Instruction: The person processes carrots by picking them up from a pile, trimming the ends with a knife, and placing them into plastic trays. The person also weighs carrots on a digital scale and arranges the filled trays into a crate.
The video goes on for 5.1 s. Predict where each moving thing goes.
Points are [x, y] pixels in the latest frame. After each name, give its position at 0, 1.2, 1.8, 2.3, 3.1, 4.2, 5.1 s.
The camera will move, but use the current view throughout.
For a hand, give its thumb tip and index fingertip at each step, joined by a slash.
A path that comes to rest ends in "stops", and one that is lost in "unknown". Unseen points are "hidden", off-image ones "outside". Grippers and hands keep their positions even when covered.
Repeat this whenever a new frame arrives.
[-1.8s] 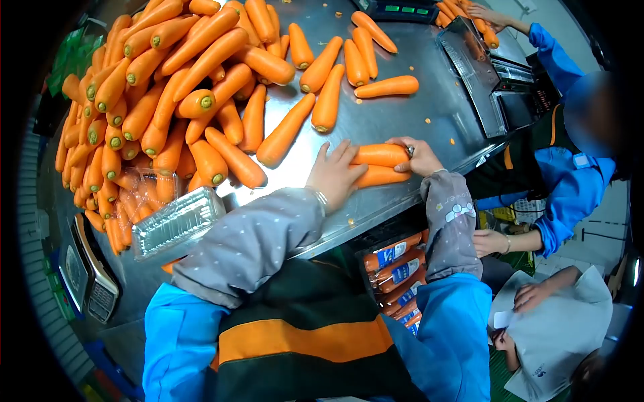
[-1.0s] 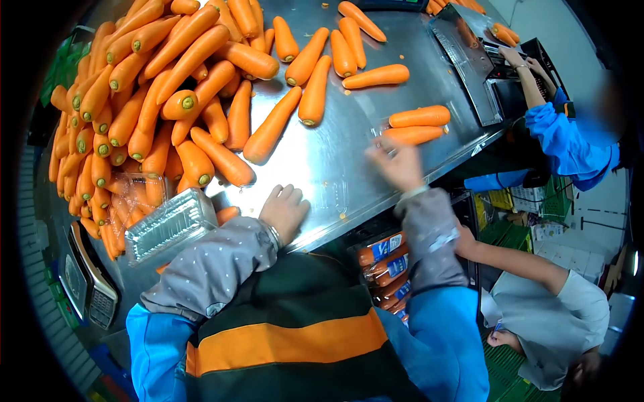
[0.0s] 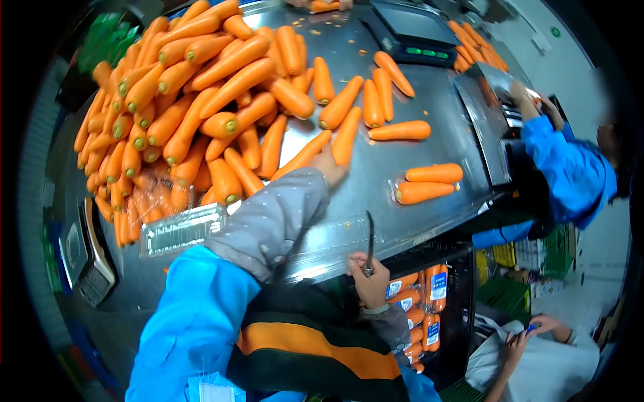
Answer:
curved knife: [369, 243] [171, 239] [189, 244] [257, 242] [209, 250] [205, 305] [234, 294]
carrot: [346, 137] [159, 326] hidden hidden hidden hidden hidden
carrot: [176, 272] [176, 272] [169, 282] [132, 293] [69, 270] [134, 298] [181, 301]
left hand: [347, 164]/[327, 142] [166, 331]/[170, 333] [170, 302]/[172, 293] [142, 298]/[137, 290] [104, 276]/[98, 260] [148, 303]/[147, 291] [200, 301]/[199, 293]
right hand: [351, 262]/[351, 257] [179, 262]/[180, 257] [193, 273]/[192, 264] [249, 269]/[251, 263] [208, 270]/[210, 262] [198, 295]/[187, 290] [215, 306]/[213, 284]

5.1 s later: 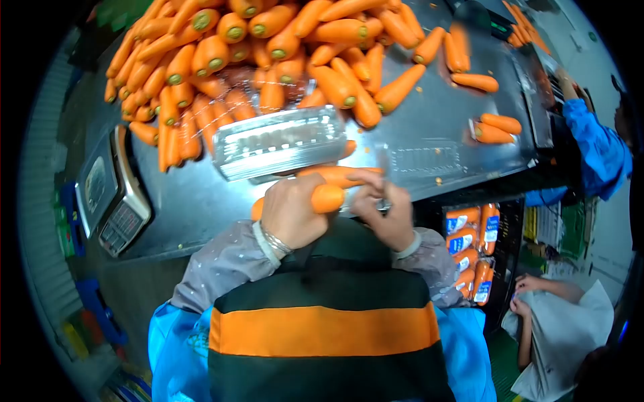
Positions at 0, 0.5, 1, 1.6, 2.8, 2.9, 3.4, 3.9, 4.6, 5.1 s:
curved knife: [383, 186] [412, 197] [489, 158] [445, 150] [505, 154] [497, 157] [500, 146] [483, 156] [463, 152] [491, 149]
clear plastic tray: [425, 159] [425, 159] [425, 159] [425, 159] [425, 159] [425, 159] [425, 159] [425, 159] [404, 170] [469, 152]
carrot: [300, 203] [371, 189] [445, 165] [442, 162] [448, 161] [448, 161] [442, 163] [417, 174] [403, 178] [467, 157]
carrot: [340, 176] [340, 176] [340, 176] [356, 189] [432, 131] [429, 132] [473, 137] [448, 151] [407, 157] [474, 143]
left hand: [322, 203]/[325, 192] [366, 198]/[372, 186] [397, 179]/[407, 155] [348, 192]/[356, 179] [431, 146]/[421, 123] [437, 141]/[422, 125] [424, 173]/[433, 148] [407, 180]/[399, 166] [388, 174]/[360, 146] [451, 158]/[437, 133]
right hand: [351, 204]/[352, 177] [391, 191]/[393, 172] [473, 159]/[468, 157] [444, 171]/[446, 157] [482, 153]/[485, 142] [470, 160]/[485, 138] [481, 145]/[483, 139] [486, 150]/[475, 145] [444, 162]/[451, 153] [472, 167]/[492, 149]

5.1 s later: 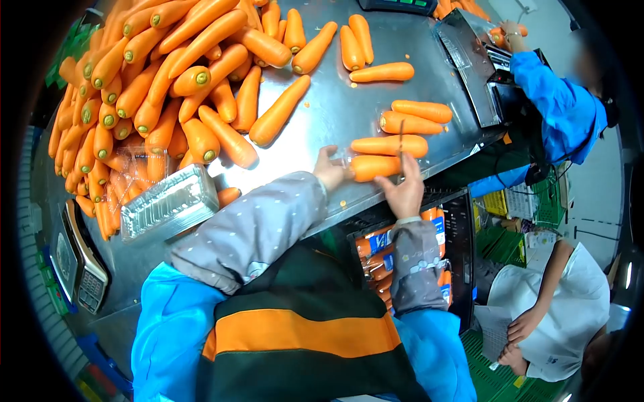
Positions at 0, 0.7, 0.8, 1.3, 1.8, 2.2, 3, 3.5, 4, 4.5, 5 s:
curved knife: [401, 153] [377, 155] [379, 160] [398, 183] [348, 156] [129, 192] [108, 258] [98, 269] [115, 262] [151, 260] [149, 242]
clear plastic tray: [382, 159] [419, 136] stops
carrot: [376, 167] [415, 142] stops
carrot: [389, 146] [426, 127] stops
thick carrot: hidden [399, 92] [399, 92] [369, 127] [261, 193] [119, 268] [99, 359] [153, 345] hidden hidden hidden
carrot: hidden hidden hidden hidden [125, 196] [125, 196] [125, 196] [125, 196] [125, 196] [118, 196] [130, 266]
left hand: [350, 176]/[334, 148] [306, 176]/[310, 159] [312, 170]/[305, 143] [353, 153]/[337, 125] [248, 196]/[279, 210] [162, 258]/[178, 268] [112, 333]/[116, 325] [162, 325]/[177, 326] [111, 326]/[118, 328] [136, 215]/[127, 212] [121, 259]/[119, 255]
right hand: [379, 180]/[402, 152] [354, 168]/[355, 157] [353, 180]/[353, 170] [369, 199]/[371, 191] [335, 163]/[335, 132] [134, 226]/[132, 214] [113, 267]/[112, 263] [104, 278]/[105, 271] [120, 274]/[121, 266] [153, 274]/[154, 263] [151, 263]/[152, 255]

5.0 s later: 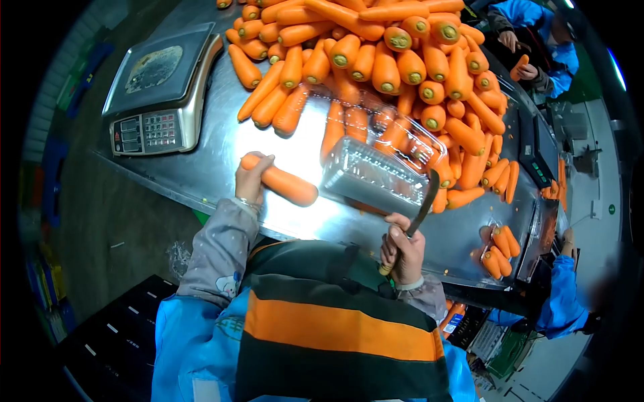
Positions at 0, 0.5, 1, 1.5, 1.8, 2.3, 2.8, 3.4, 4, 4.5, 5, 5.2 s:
curved knife: [416, 218] [384, 234] [379, 232] [456, 213] [454, 214] [467, 252] [431, 236] [450, 235] [456, 264] [436, 232] [437, 233] [431, 223]
carrot: [281, 181] [347, 229] [354, 233] [285, 195] [285, 193] [293, 155] stops
carrot: [439, 193] [439, 193] [439, 193] [439, 193] [439, 200] [428, 233] [408, 242] [331, 209] [320, 205] stops
long carrot: [464, 196] [464, 196] [464, 196] [464, 196] [464, 196] [464, 196] [464, 196] [465, 211] [432, 233] [407, 237] [184, 77] [173, 81]
left hand: [272, 163]/[267, 155] [359, 238]/[352, 229] [366, 241]/[362, 235] [313, 207]/[313, 194] [306, 216]/[309, 187] [427, 242]/[431, 236] [409, 244]/[412, 240] [347, 234]/[358, 213] [421, 239]/[429, 232] [406, 239]/[409, 233] [202, 84]/[212, 73] [190, 88]/[199, 70]
right hand: [394, 230]/[386, 221] [395, 242]/[387, 234] [392, 234]/[388, 228] [443, 207]/[452, 202] [436, 209]/[438, 204] [445, 250]/[446, 242] [430, 243]/[428, 237] [461, 212]/[464, 215] [449, 254]/[448, 251] [442, 243]/[438, 241] [422, 244]/[418, 242] [416, 240]/[412, 238]

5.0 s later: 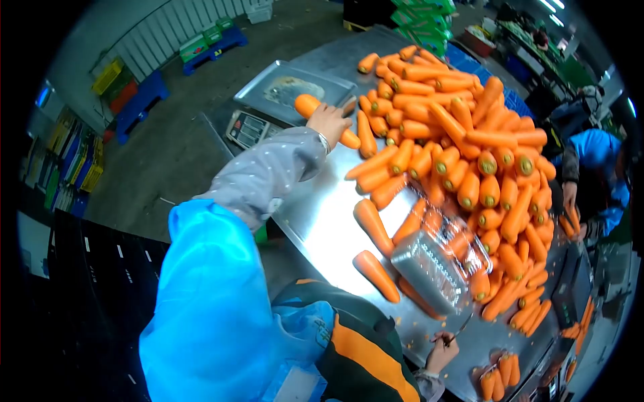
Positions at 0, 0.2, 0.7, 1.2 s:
curved knife: [456, 334] [455, 323] [447, 318] [435, 322]
long carrot: [326, 121] [312, 116] [305, 112] [323, 117]
left hand: [335, 133]/[346, 130] [323, 131]/[335, 120] [330, 164]/[345, 151] [330, 127]/[341, 118]
right hand: [440, 339]/[437, 336] [437, 333]/[434, 330] [430, 324]/[428, 319] [427, 320]/[429, 312]

